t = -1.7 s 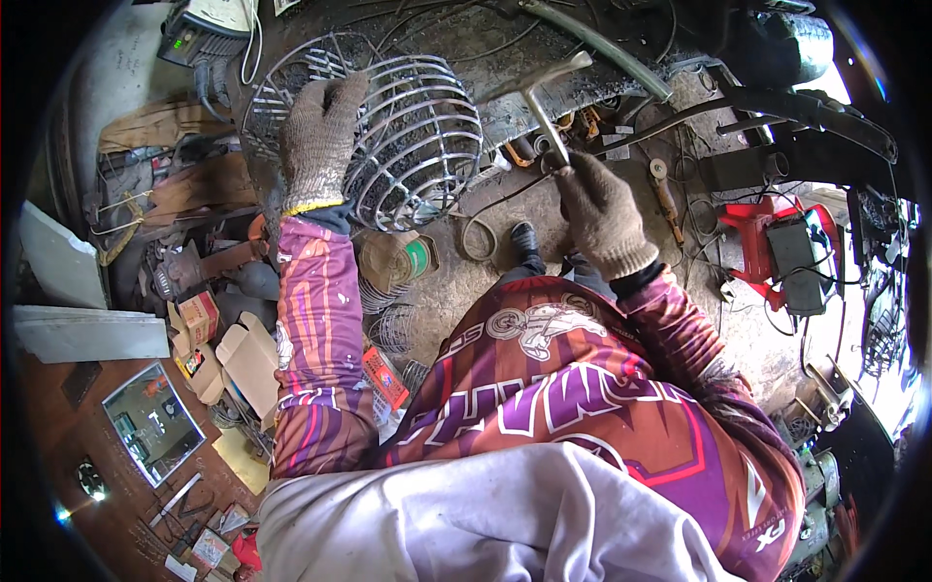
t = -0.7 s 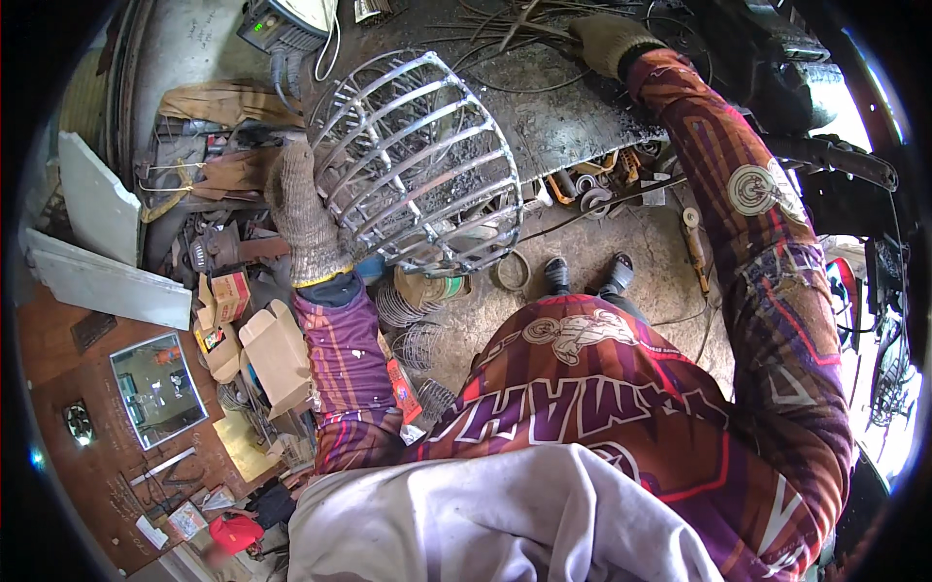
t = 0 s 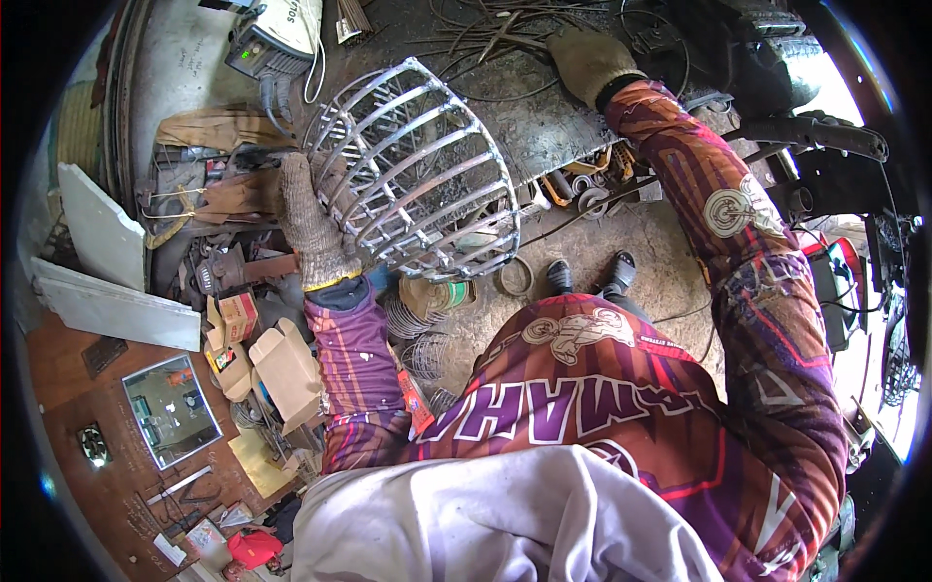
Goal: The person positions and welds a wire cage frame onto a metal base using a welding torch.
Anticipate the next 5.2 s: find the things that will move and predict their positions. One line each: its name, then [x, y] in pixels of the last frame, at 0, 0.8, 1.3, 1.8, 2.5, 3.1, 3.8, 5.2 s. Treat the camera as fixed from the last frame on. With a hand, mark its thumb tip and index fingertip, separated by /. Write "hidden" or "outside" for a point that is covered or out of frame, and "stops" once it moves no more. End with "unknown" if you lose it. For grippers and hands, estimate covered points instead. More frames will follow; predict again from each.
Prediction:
domed wire cage frame: [415, 172] [419, 179] [497, 172] [491, 176] [466, 188] [474, 189] [457, 193] [459, 197]
welding electrode holder with rod and cable: [818, 134] [818, 134] [818, 134] [818, 134] [811, 129] [813, 126] [821, 127] [872, 160]
left hand: [289, 166]/[311, 156] [300, 183]/[319, 167] [369, 188]/[376, 172] [403, 199]/[403, 187] [371, 190]/[373, 178] [389, 200]/[393, 196] [387, 194]/[398, 201] [394, 192]/[403, 195]
right hand: [567, 50]/[559, 43] [637, 158]/[654, 128] [593, 203]/[571, 185] [585, 194]/[567, 185] [745, 110]/[762, 124] [767, 103]/[785, 130] [791, 112]/[808, 147] [852, 167]/[852, 152]

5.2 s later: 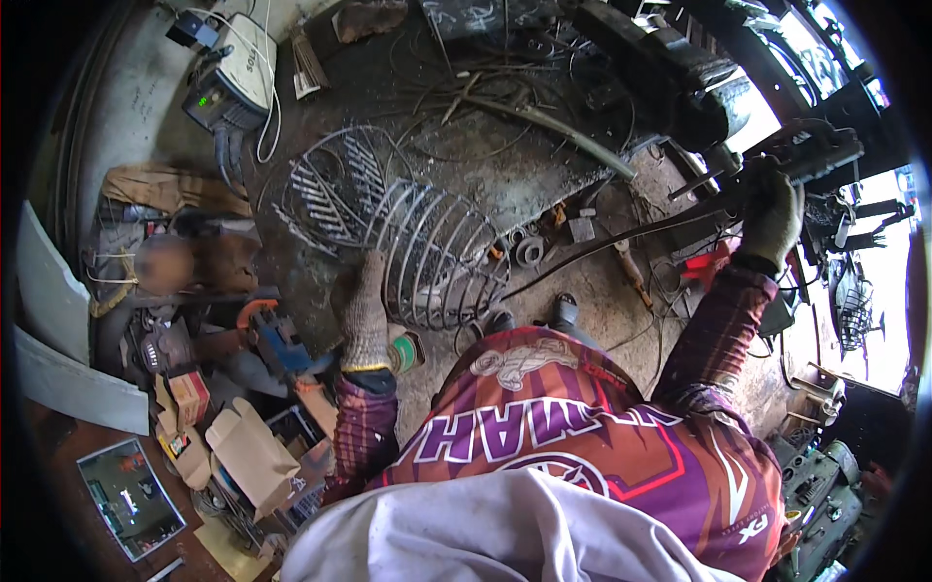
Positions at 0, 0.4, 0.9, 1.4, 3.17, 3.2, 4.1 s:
welding electrode holder with rod and cable: [798, 163] [824, 260] [791, 293] [727, 306] [655, 280] [656, 281] [653, 267]
left hand: [371, 253]/[376, 257] [373, 247]/[379, 263] [386, 242]/[384, 250] [387, 258]/[375, 257] [394, 268]/[381, 276] stops
right hand: [782, 175]/[780, 162] [795, 264]/[792, 249] [764, 305]/[778, 275] [702, 321]/[707, 278] [667, 305]/[658, 276] [666, 304]/[658, 275] [657, 284]/[645, 260]

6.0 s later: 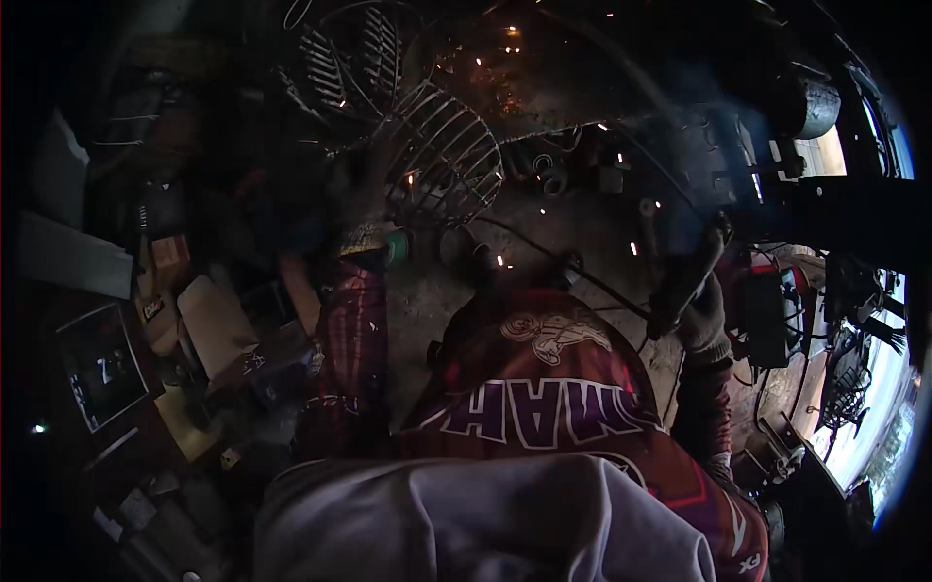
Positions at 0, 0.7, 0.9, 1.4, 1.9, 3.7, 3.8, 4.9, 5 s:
welding electrode holder with rod and cable: [689, 276] [663, 296] [663, 293] [660, 288] stops
right hand: [668, 297]/[676, 257] [640, 299]/[637, 285] [640, 298]/[637, 284] [637, 299]/[635, 282] [635, 302]/[638, 280] [646, 295]/[641, 277] [646, 295]/[639, 278] stops

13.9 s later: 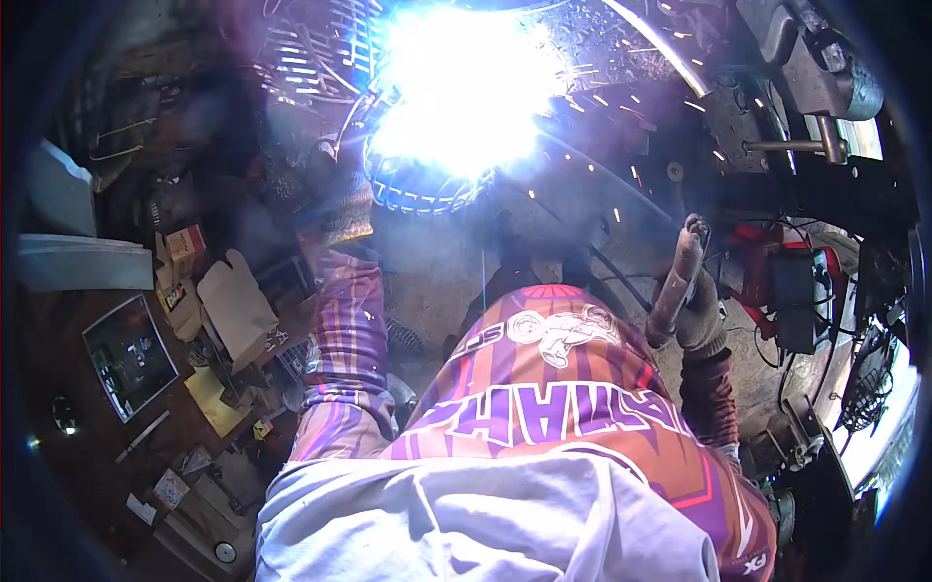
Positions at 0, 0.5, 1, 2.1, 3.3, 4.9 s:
left hand: [358, 136]/[346, 137] [358, 134]/[347, 130] [356, 126]/[350, 125] [350, 125]/[343, 124] [350, 108]/[345, 124] [354, 117]/[345, 125]

